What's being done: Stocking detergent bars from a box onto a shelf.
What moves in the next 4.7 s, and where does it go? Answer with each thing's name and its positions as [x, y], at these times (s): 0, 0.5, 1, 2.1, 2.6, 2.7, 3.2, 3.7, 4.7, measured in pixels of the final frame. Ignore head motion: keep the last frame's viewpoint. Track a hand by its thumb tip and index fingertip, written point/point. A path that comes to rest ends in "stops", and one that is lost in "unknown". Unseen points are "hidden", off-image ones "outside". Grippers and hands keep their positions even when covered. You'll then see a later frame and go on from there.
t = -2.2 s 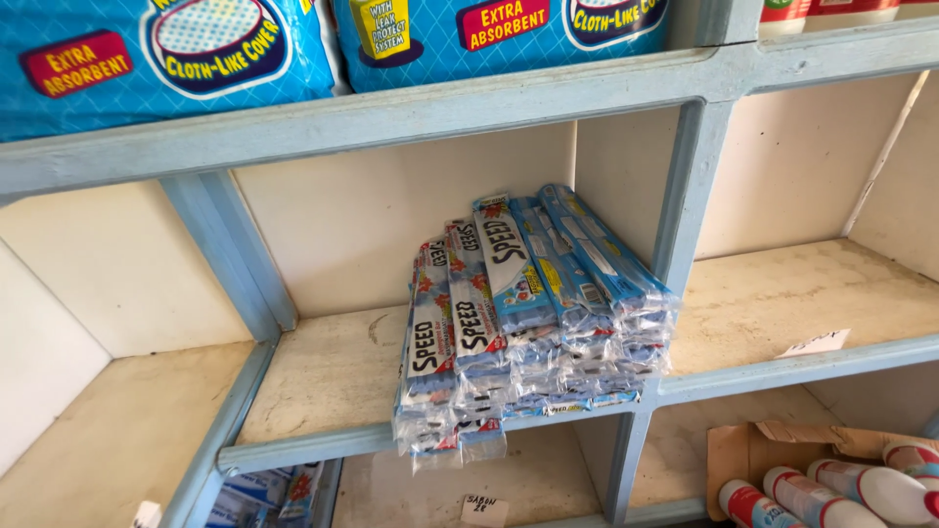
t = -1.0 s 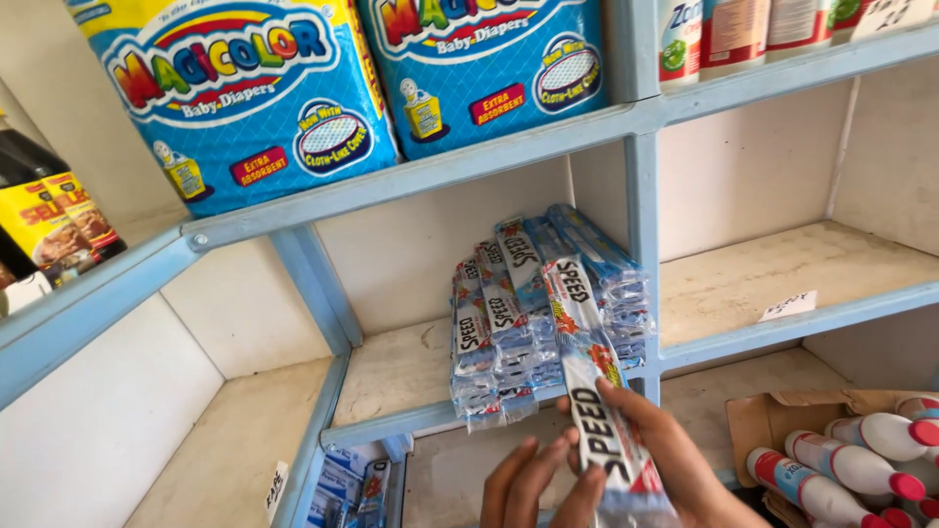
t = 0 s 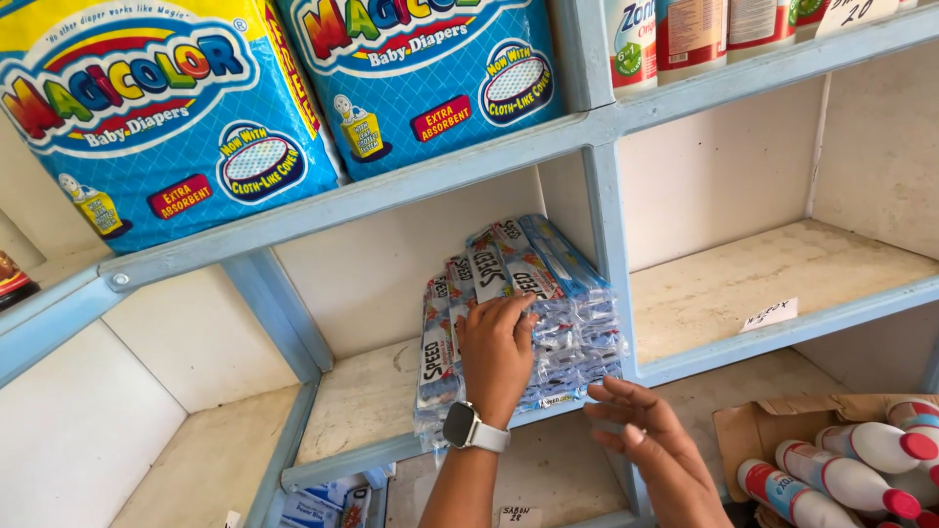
Speed detergent bar: [525, 273] [517, 253] [512, 258] [536, 279] stops
left hand: [533, 317]/[532, 298] [527, 307]/[526, 290] [535, 313]/[522, 289] outside unknown
right hand: [635, 418]/[610, 379] [510, 251]/[502, 240] [511, 262]/[508, 243] outside outside outside outside outside outside

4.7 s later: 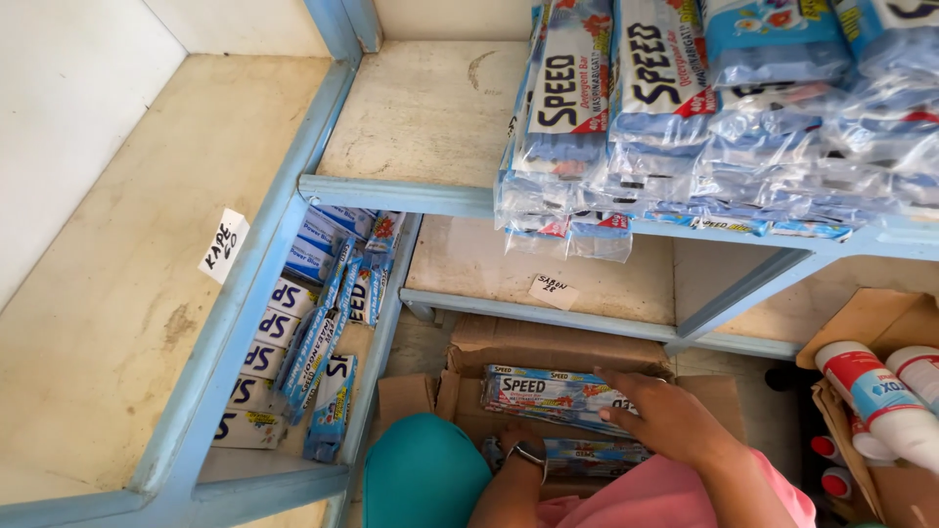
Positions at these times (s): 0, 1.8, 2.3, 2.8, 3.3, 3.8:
Speed detergent bar: [569, 456] hidden hidden outside outside hidden
left hand: [544, 456]/[533, 437] outside/[642, 473] [752, 332]/[722, 234] [712, 112]/[683, 43] [751, 128]/[728, 66] [744, 208]/[751, 120]
right hand: [604, 412]/[597, 366] [700, 290]/[593, 301] [803, 236]/[670, 201] [766, 281]/[701, 257] [615, 354]/[610, 325] [630, 375]/[633, 356]

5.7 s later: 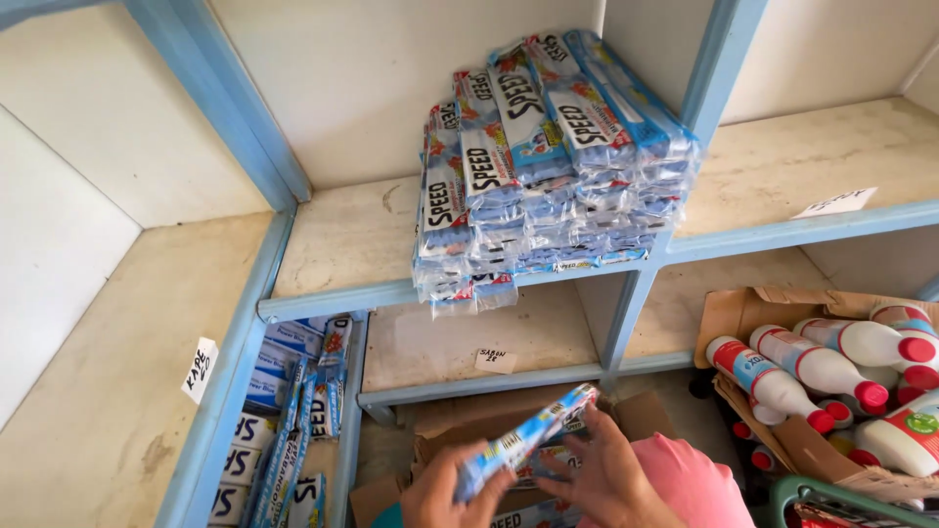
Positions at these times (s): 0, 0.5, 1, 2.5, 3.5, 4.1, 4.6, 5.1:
blue Speed detergent bar: [528, 436] [651, 388] [644, 313] [630, 90] [619, 119] stops
right hand: [595, 402]/[567, 407] [679, 381]/[598, 329] [688, 175]/[580, 170] [605, 236]/[644, 160] [589, 252]/[625, 183] [557, 436]/[555, 409] [546, 435]/[542, 402] [556, 430]/[548, 406]

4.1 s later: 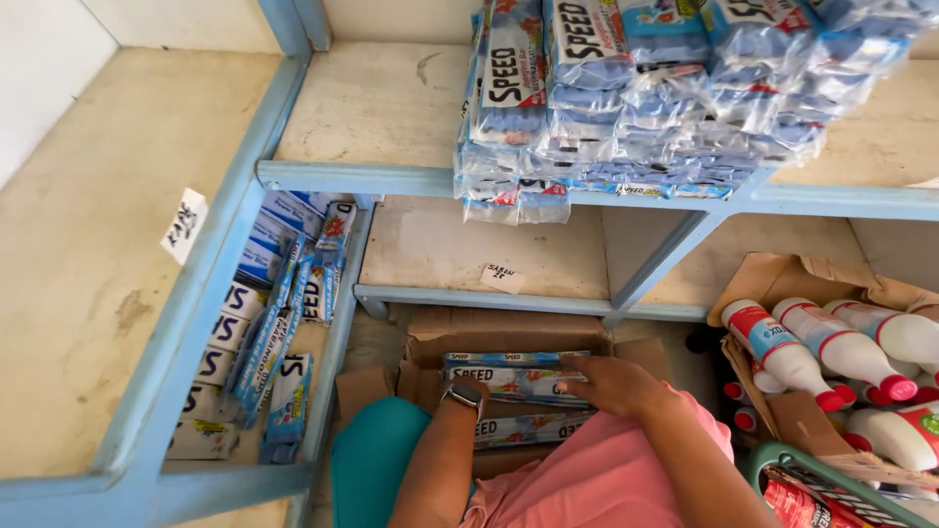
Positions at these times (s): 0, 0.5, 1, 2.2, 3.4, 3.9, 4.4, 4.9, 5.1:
Speed detergent bar: [516, 384] [510, 379] [509, 381] [516, 393] [535, 390] [600, 345] [723, 261] [789, 7] outside
left hand: [488, 392]/[493, 378] [503, 395]/[510, 375] [509, 403]/[508, 386] [539, 413]/[531, 392] [513, 420]/[527, 382] unknown
right hand: [561, 380]/[562, 352] [551, 377]/[551, 343] [561, 373]/[555, 348] [521, 501]/[516, 436] [519, 439]/[521, 413] unknown

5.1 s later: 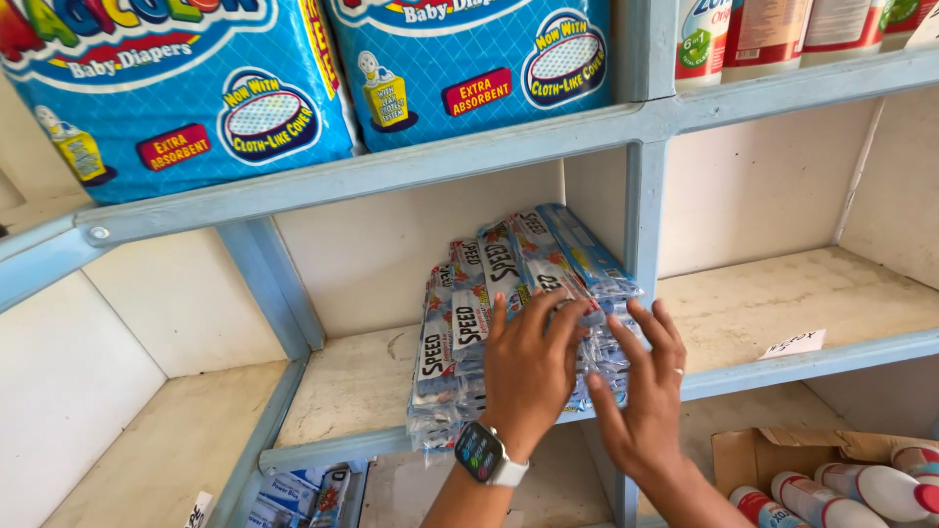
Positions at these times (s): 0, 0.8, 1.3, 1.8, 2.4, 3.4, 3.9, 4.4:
Speed detergent bar: hidden outside outside outside outside outside [528, 462] [531, 419]
left hand: [578, 327]/[581, 302] [565, 358]/[572, 319] outside outside outside unknown
right hand: [599, 369]/[617, 317] [575, 395]/[595, 342] outside outside outside outside/[566, 526] [551, 523]/[530, 465] [554, 403]/[482, 406]

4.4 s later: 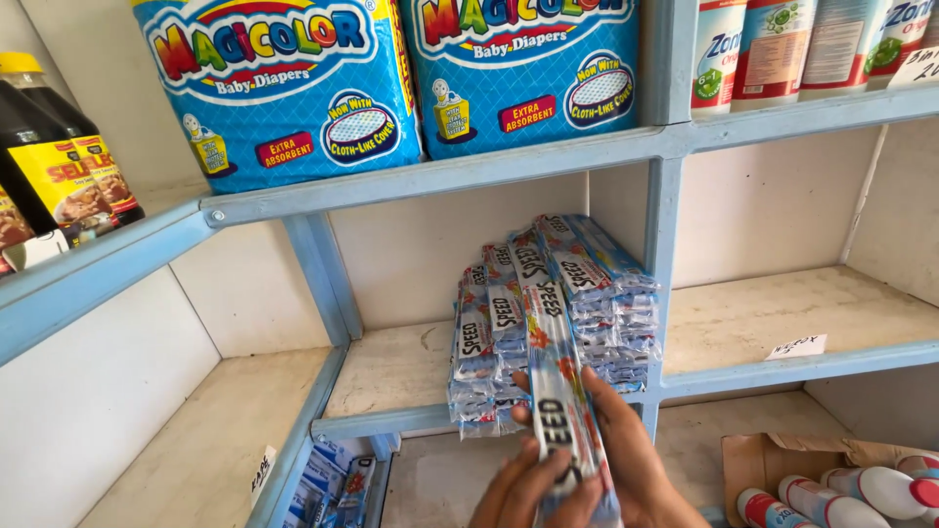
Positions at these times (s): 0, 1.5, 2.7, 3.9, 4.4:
Speed detergent bar: [562, 396] [551, 276] stops
Speed detergent bar: hidden hidden outside outside [603, 488]
left hand: [595, 502]/[591, 472] [587, 524]/[597, 504] outside outside unknown
right hand: [586, 376]/[519, 378] outside outside outside [616, 525]/[561, 493]

